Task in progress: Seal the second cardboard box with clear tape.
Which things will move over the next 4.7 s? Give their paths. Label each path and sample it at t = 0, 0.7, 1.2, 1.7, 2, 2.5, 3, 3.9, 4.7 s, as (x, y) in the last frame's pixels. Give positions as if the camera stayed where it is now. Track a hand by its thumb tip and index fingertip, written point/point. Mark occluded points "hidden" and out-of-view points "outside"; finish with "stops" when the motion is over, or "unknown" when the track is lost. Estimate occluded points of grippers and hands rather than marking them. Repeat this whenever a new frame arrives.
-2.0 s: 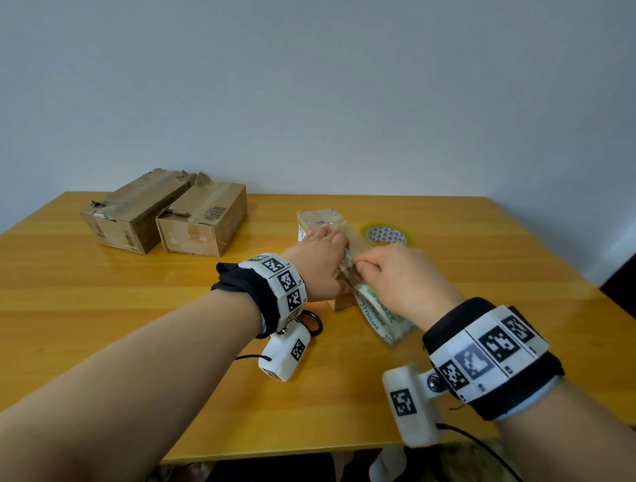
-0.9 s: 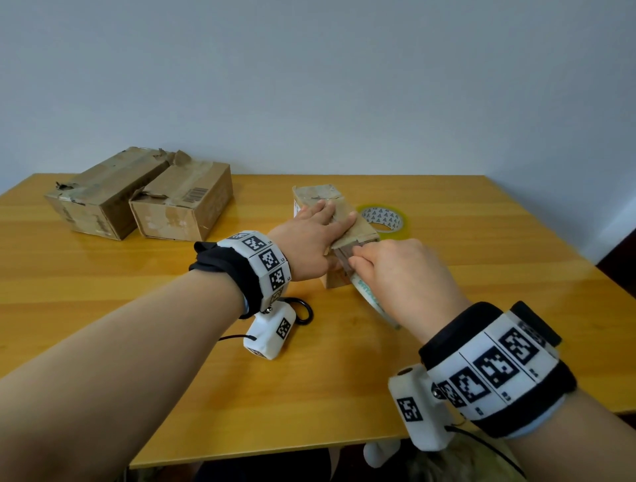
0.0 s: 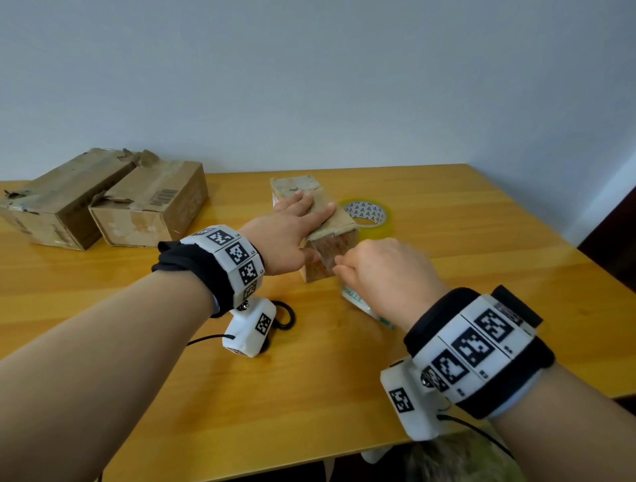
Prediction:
small cardboard box with white label: (314, 223) (304, 222) (305, 202) (309, 217) (311, 217) (304, 215) (309, 211) (298, 306) (331, 287)
clear tape roll with green print: (368, 304) (357, 299) (349, 230) (323, 152) (323, 136) (357, 182) (366, 244) (335, 229) (339, 210)
left hand: (319, 250)/(334, 200) (338, 229)/(324, 211) (308, 163)/(295, 185) (284, 144)/(290, 143) (334, 199)/(308, 117) (320, 173)/(313, 131) (323, 176)/(321, 142) (285, 233)/(297, 195) (324, 257)/(304, 177)
right hand: (332, 262)/(343, 277) (328, 267)/(344, 278) (327, 222)/(332, 176) (317, 79)/(317, 100) (316, 54)/(315, 98) (340, 118)/(332, 119) (339, 184)/(329, 198) (320, 179)/(316, 188) (321, 167)/(319, 169)

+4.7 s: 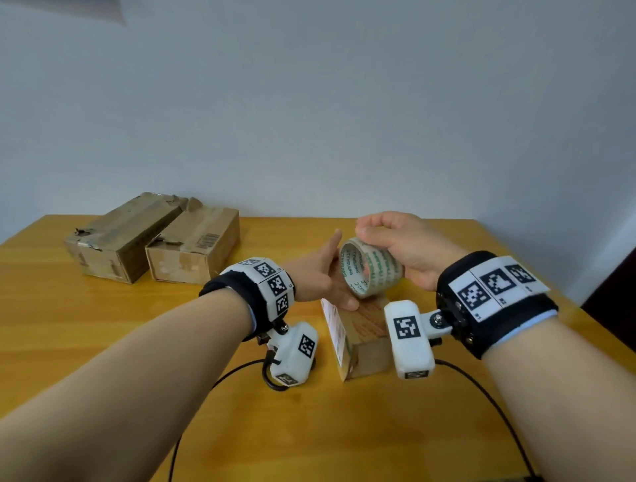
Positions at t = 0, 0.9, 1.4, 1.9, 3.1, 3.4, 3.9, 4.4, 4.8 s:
small cardboard box with white label: (356, 333) (351, 333) (355, 339) (361, 341) (345, 289) (338, 280) (321, 277) stops
clear tape roll with green print: (370, 267) (405, 328) (417, 398) (425, 409) (335, 342) (332, 330) (331, 317) (330, 322) (330, 326)
black-handled scissors: (272, 370) (272, 370) (272, 370) (272, 370) (272, 370) (272, 370) (263, 360) (272, 320) (347, 269)
left hand: (352, 305)/(334, 233) (359, 304)/(357, 256) (356, 293)/(353, 256) (354, 297)/(356, 259) (317, 293)/(349, 262) (309, 295)/(331, 233) (257, 275)/(261, 243) (227, 232)/(228, 233) (338, 284)/(316, 304)
right hand: (355, 230)/(352, 230) (381, 280)/(376, 295) (376, 324)/(365, 312) (381, 331)/(370, 322) (348, 339)/(352, 318) (340, 307)/(348, 296) (278, 347)/(266, 344) (283, 329)/(298, 322) (363, 289)/(349, 275)

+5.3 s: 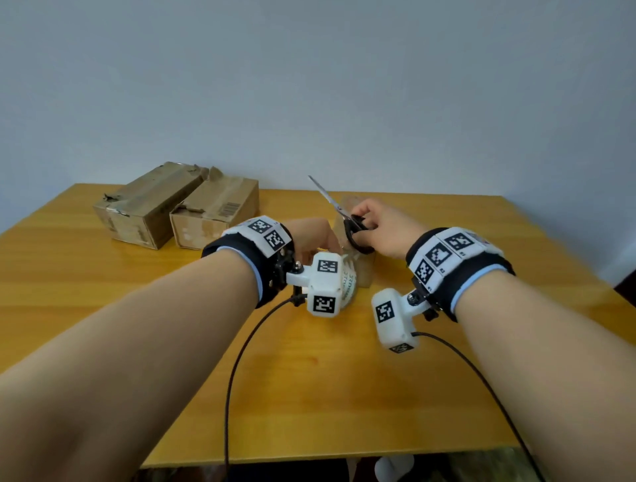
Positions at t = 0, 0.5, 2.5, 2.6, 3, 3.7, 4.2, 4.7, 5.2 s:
small cardboard box with white label: (356, 237) (356, 237) (356, 237) (356, 237) (356, 237) (356, 237) (356, 237) (333, 233) (332, 230)
clear tape roll with green print: (340, 280) (317, 269) hidden (300, 299) (308, 275) (310, 264) (358, 262) (389, 290) (417, 314)
black-handled scissors: (346, 216) (332, 215) (361, 276) (362, 290) (357, 309) (342, 308) stops
right hand: (351, 235)/(350, 218) (329, 229)/(335, 234) (366, 295)/(363, 285) (368, 309)/(364, 290) (361, 323)/(361, 302) (310, 244)/(313, 246) (345, 255)/(350, 246) (347, 229)/(362, 228) (333, 243)/(345, 221)

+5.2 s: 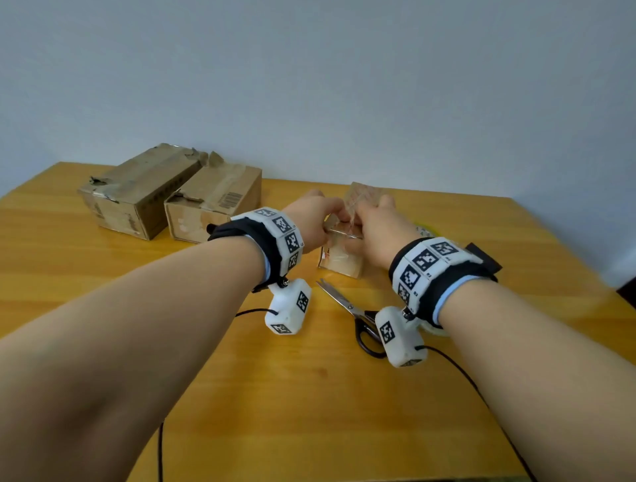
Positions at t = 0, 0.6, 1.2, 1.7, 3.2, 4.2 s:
small cardboard box with white label: (350, 231) (333, 244) (334, 243) (330, 237) (307, 222) (325, 235)
left hand: (329, 241)/(344, 221) (309, 252)/(304, 192) (344, 256)/(311, 202) (320, 260)/(305, 192) (317, 252)/(300, 188) (324, 273)/(313, 195)
right hand: (344, 242)/(356, 219) (336, 200)/(350, 225) (325, 204)/(333, 203) (343, 187)/(366, 202) (331, 162)/(325, 158) (324, 152)/(323, 202)

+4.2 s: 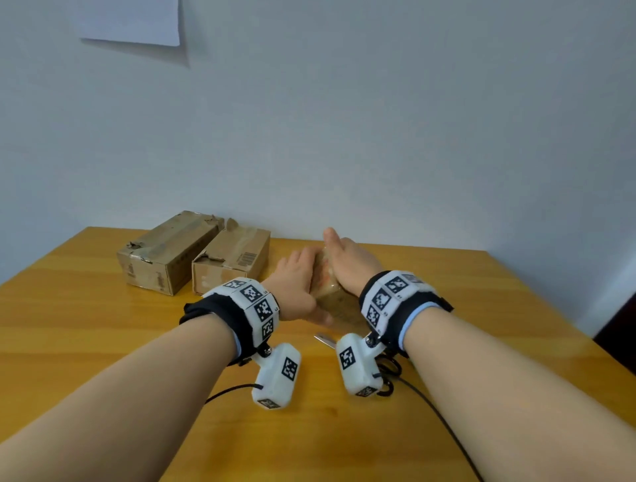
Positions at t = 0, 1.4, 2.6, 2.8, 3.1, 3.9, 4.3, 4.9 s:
small cardboard box with white label: (334, 288) (322, 316) (328, 314) (333, 308) (338, 284) (345, 271) (335, 257) (297, 243)
left hand: (332, 321)/(320, 256) (295, 345)/(294, 271) (294, 317)/(299, 280) (295, 320)/(294, 238) (305, 317)/(301, 258) (337, 306)/(325, 240) (330, 296)/(313, 236) (300, 267)/(303, 256)
right hand: (329, 223)/(328, 261) (347, 266)/(345, 267) (362, 266)/(364, 296) (362, 248)/(365, 273) (368, 213)/(358, 248) (357, 197)/(351, 234) (365, 178)/(341, 226) (311, 271)/(332, 226)

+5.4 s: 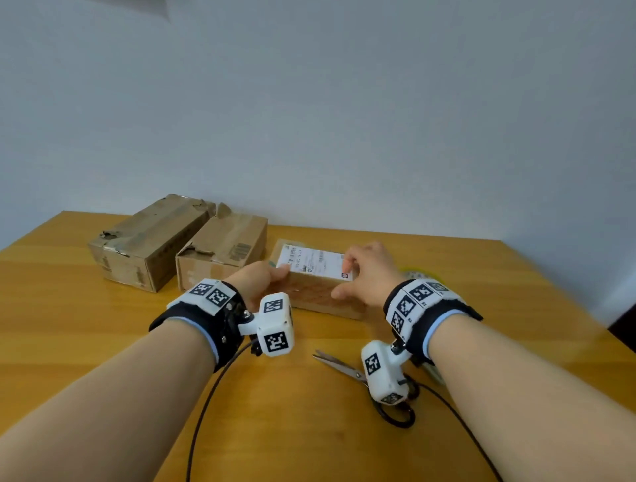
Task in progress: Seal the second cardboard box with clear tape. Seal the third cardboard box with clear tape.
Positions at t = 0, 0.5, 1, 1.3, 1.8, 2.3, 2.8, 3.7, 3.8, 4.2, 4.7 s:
small cardboard box with white label: (316, 277) (315, 248) (308, 235) (318, 235) stops
medium cardboard box with torn flap: (223, 249) (223, 249) (223, 249) (221, 251) (283, 289) (281, 274) stops
left hand: (290, 270)/(293, 284) (289, 261)/(288, 253) (258, 225)/(261, 190) (187, 206)/(186, 221) (251, 290)/(249, 278) (262, 273)/(264, 255) (278, 271)/(270, 248) (275, 279)/(267, 251) stops
right hand: (331, 298)/(347, 271) (350, 252)/(348, 245) (310, 253)/(328, 219) (250, 257)/(257, 243) (297, 270)/(315, 282) (289, 265)/(303, 262) (291, 260)/(299, 248) (284, 274)/(289, 260) (288, 269)/(293, 265) (282, 273)/(282, 271) (286, 271)/(288, 270)

